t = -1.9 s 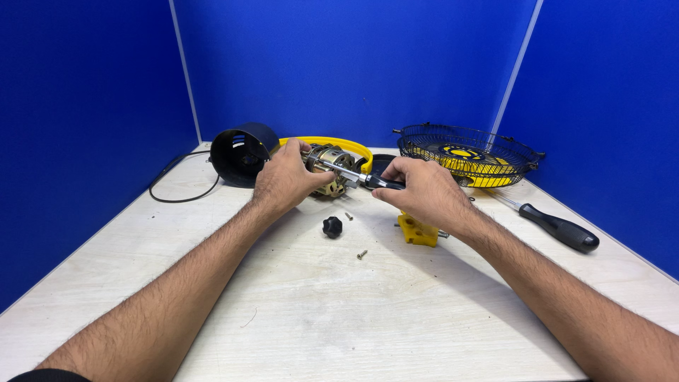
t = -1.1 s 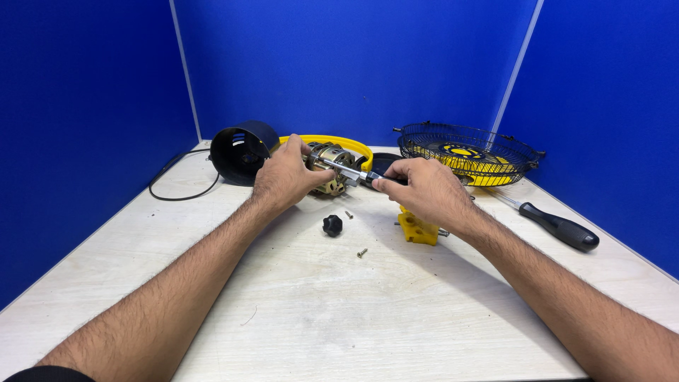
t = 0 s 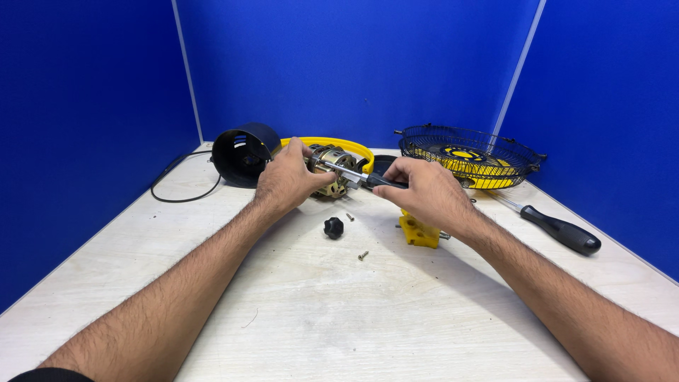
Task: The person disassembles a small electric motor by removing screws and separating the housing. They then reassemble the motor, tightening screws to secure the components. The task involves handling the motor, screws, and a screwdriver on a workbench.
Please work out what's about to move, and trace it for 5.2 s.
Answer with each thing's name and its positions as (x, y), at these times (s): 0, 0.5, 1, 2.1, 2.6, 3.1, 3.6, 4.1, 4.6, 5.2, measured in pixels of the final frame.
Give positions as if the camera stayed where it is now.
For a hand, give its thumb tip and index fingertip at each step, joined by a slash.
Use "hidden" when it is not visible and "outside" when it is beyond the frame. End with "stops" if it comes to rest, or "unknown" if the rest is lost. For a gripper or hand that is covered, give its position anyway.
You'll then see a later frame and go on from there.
right hand: (380, 194)/(392, 189) (379, 192)/(389, 198) (381, 193)/(390, 195) (376, 196)/(384, 200) (376, 197)/(385, 204) (374, 203)/(384, 203) (372, 206)/(384, 199) (372, 202)/(380, 206) (377, 201)/(385, 188) (375, 195)/(378, 185)

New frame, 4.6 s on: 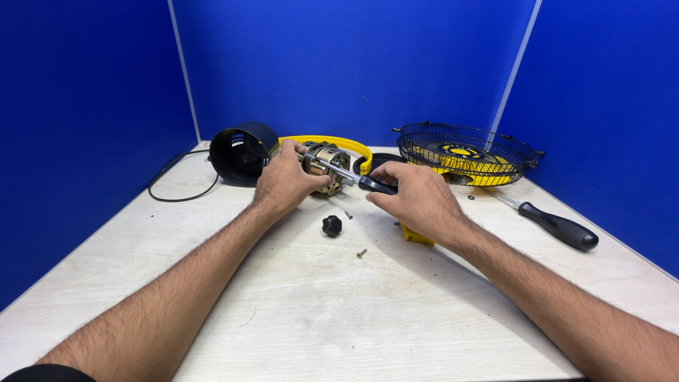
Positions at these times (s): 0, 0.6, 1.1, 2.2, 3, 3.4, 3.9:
right hand: (374, 200)/(382, 187) (373, 193)/(375, 183) (369, 186)/(367, 192) (373, 200)/(382, 195) (371, 194)/(377, 200) (369, 203)/(380, 191) (373, 199)/(382, 197)

